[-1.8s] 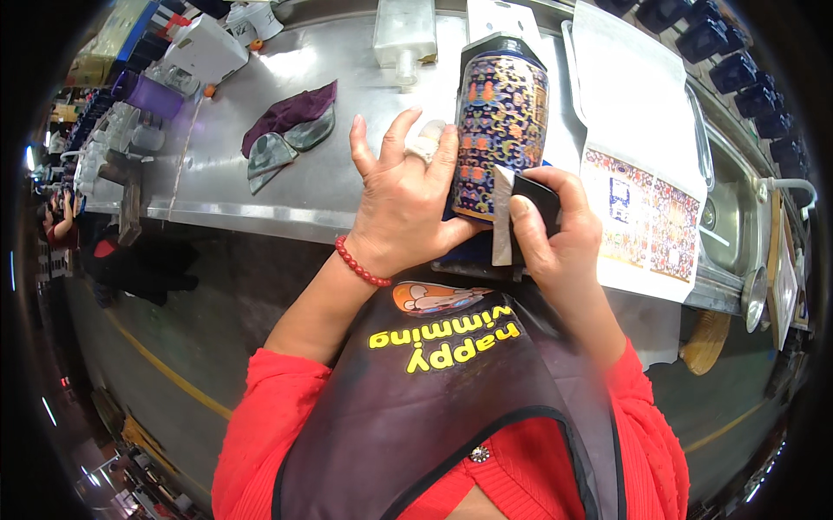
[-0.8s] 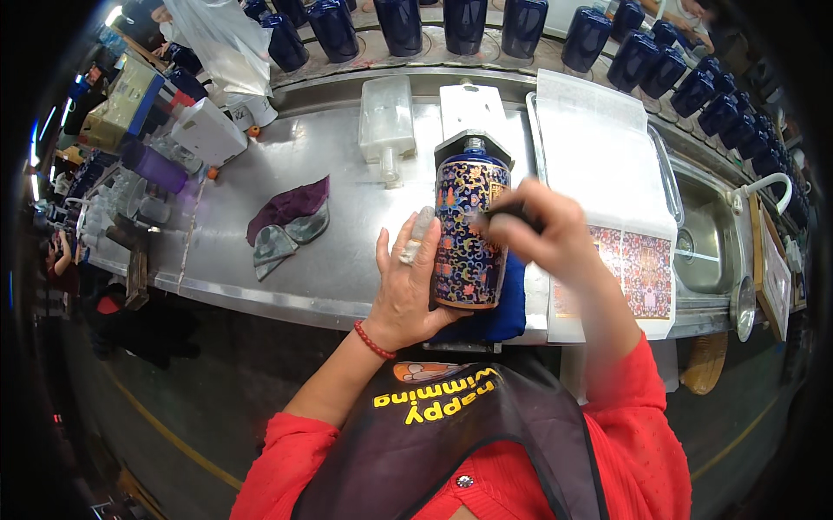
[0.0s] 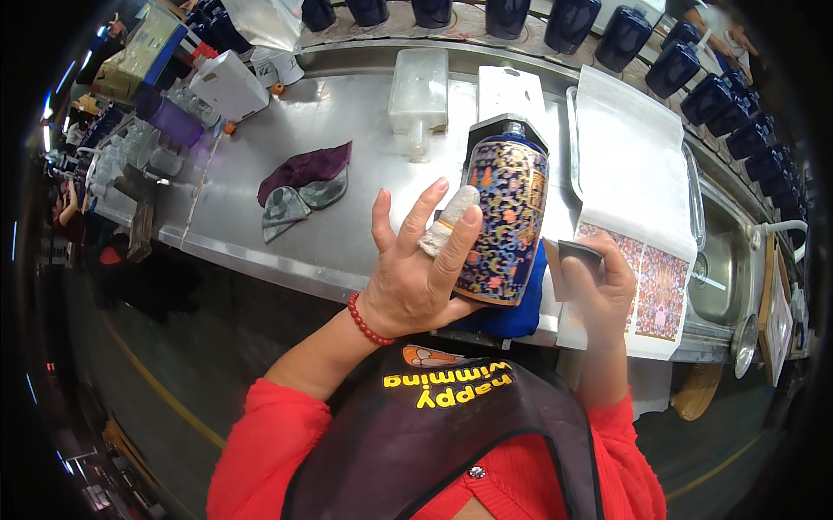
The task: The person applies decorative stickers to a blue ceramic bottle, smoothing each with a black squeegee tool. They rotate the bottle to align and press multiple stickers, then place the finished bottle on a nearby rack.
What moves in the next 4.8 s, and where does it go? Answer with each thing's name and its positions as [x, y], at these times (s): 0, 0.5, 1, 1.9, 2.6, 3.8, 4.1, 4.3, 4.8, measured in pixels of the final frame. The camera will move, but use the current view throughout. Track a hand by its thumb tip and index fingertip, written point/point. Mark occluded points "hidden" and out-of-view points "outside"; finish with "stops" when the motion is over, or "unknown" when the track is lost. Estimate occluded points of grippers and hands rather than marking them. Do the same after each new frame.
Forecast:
black squeegee: [573, 263] [562, 263] [558, 260] [558, 259] [555, 260] stops
left hand: [487, 297]/[478, 215] [495, 294]/[490, 219] [492, 312]/[511, 237] [513, 298]/[503, 210] [510, 295]/[504, 214] [497, 321]/[487, 232] [499, 327]/[486, 220] [512, 318]/[499, 206] [509, 297]/[499, 205]
right hand: [563, 259]/[570, 251] [558, 257]/[563, 248] [551, 253]/[559, 245] [552, 252]/[559, 244] [550, 253]/[558, 245] [550, 256]/[555, 248] [547, 256]/[551, 250] stops

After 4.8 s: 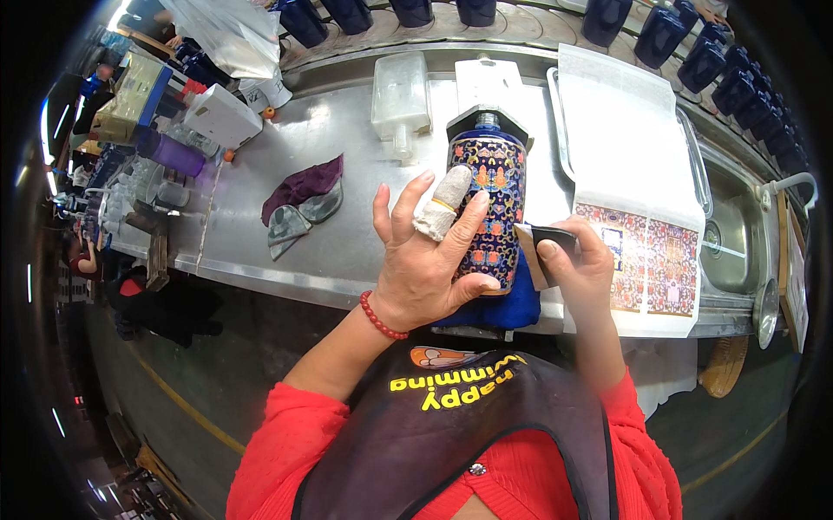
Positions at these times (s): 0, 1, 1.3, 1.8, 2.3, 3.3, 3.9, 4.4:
black squeegee: [545, 248] [554, 224] [548, 236] [544, 240] [543, 239] [488, 247] [486, 207] [505, 290]
left hand: [501, 288]/[481, 197] [506, 284]/[493, 204] [501, 270]/[488, 199] [500, 259]/[494, 201] [498, 271]/[488, 185] [478, 310]/[448, 225] [472, 289]/[431, 224] [452, 288]/[431, 220]
right hand: [538, 247]/[545, 237] [546, 220]/[552, 210] [541, 231]/[547, 222] [539, 235]/[545, 227] [539, 234]/[545, 226] [510, 262]/[498, 248] [485, 234]/[487, 229] [511, 308]/[506, 290]

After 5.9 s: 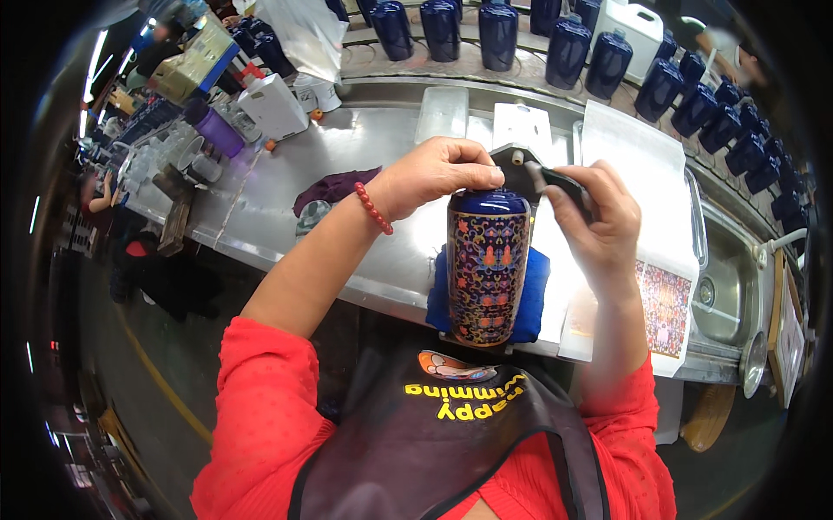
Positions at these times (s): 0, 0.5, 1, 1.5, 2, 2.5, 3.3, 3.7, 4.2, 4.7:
blue ceramic bottle with colorful pattern: [487, 265] [479, 277] [470, 269] [471, 272] [472, 275] [466, 280] [462, 280] [464, 272] [462, 262] [465, 276]
black squeegee: [557, 185] [560, 265] [557, 285] [539, 290] [505, 268] [510, 248] [530, 221] [493, 253] [467, 305] [493, 267]
left hand: [500, 178]/[493, 187] [485, 188]/[485, 186] [450, 183]/[429, 184] [461, 190]/[439, 191] [464, 192]/[434, 194] [455, 202]/[438, 199] [445, 196]/[436, 196] [452, 188]/[436, 193] [456, 193]/[432, 192] [452, 198]/[443, 197]
right hand: [542, 203]/[549, 185] [552, 259]/[557, 246] [551, 283]/[556, 271] [535, 288]/[537, 273] [503, 252]/[506, 235] [507, 236]/[510, 223] [515, 223]/[520, 208] [494, 271]/[490, 252] [471, 297]/[467, 276] [494, 291]/[492, 269]

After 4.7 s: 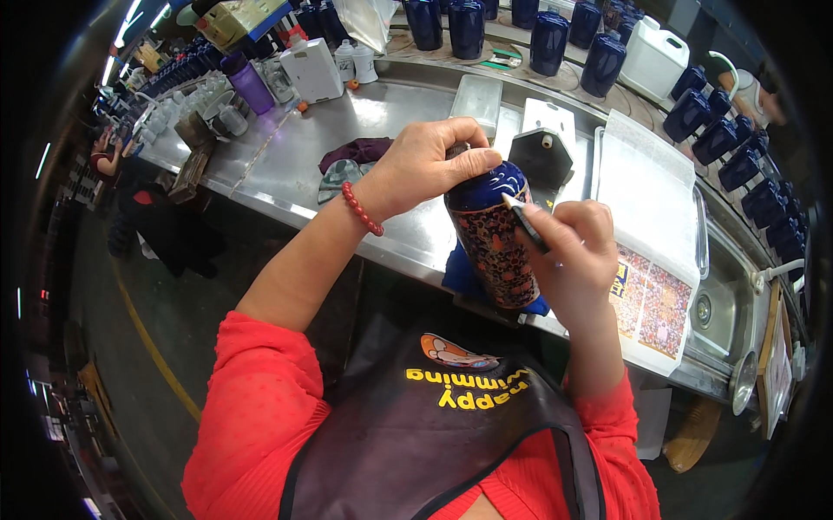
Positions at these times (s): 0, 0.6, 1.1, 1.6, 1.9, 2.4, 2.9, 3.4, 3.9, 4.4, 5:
black squeegee: [525, 224] [525, 231] [528, 234] [528, 232] [528, 230] [492, 240] [558, 205] [552, 210] [525, 212] [530, 236] [574, 299]
left hand: [493, 159]/[482, 160] [501, 155]/[483, 156] [498, 155]/[480, 156] [496, 155]/[477, 157] [490, 154]/[476, 159] [498, 154]/[475, 156] [499, 152]/[470, 154] [492, 160]/[479, 160] [499, 148]/[466, 153] [487, 146]/[479, 148] [459, 138]/[455, 151]
right hand: [522, 249]/[526, 222] [505, 250]/[489, 211] [505, 253]/[484, 215] [501, 250]/[491, 209] [498, 252]/[491, 209] [495, 250]/[494, 215] [546, 192]/[551, 170] [553, 186]/[558, 167] [522, 228]/[525, 204] [524, 254]/[532, 231] [577, 286]/[571, 279]

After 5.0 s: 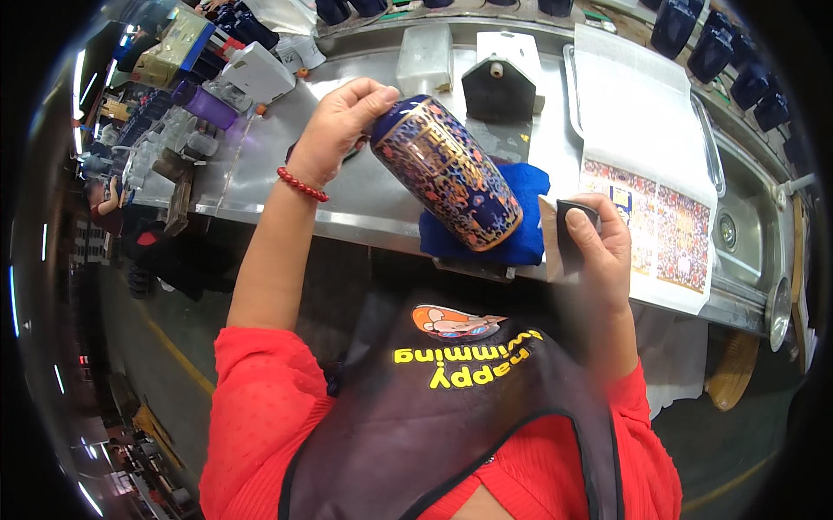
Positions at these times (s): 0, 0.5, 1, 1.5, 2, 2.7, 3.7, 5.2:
blue ceramic bottle with colorful pattern: [448, 173] [440, 181] [302, 234] [270, 329] [339, 348] hidden hidden hidden
black squeegee: [566, 234] [524, 280] [443, 288] [348, 205] [367, 177] hidden hidden hidden
plain blue ceramic bottle: hidden hidden hidden hidden hidden hidden outside [489, 143]
left hand: [391, 91]/[395, 106] [356, 121]/[360, 137] [221, 212]/[228, 206] [269, 326]/[261, 330] [337, 346]/[332, 351] [336, 332]/[322, 335] [296, 232]/[297, 223] [482, 87]/[499, 102]
right hand: [566, 218]/[559, 211] [523, 269]/[517, 258] [435, 267]/[428, 259] [337, 192]/[326, 190] [368, 166]/[349, 168] [366, 211]/[340, 202] outside [586, 164]/[579, 142]

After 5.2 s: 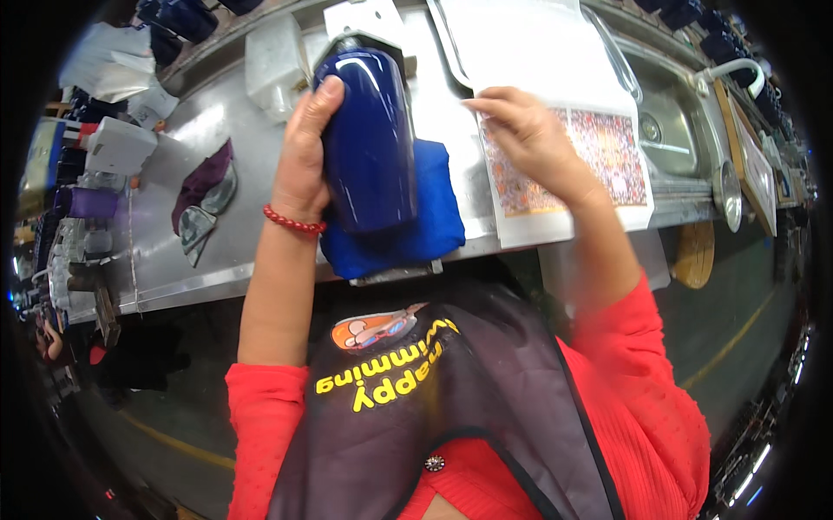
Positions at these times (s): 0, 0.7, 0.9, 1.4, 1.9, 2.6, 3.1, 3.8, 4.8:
patterned sticker with blue label: [523, 166] [523, 166] [523, 166] [523, 166] [533, 157] [556, 154] [510, 47] [552, 18] [553, 57]
left hand: [335, 80]/[362, 88] [316, 84]/[326, 78] [478, 156]/[453, 94] [483, 104]/[465, 119] [478, 113]/[467, 113] [526, 119]/[516, 109] [474, 124]/[450, 102] [373, 230]/[330, 162] [380, 222]/[334, 158]
right hand: [486, 123]/[471, 99] [523, 95]/[522, 75] [531, 93]/[525, 73] [536, 94]/[528, 76] [538, 90]/[525, 72] [556, 105]/[557, 95] [527, 19]/[540, 21] outside [570, 15]/[597, 19]

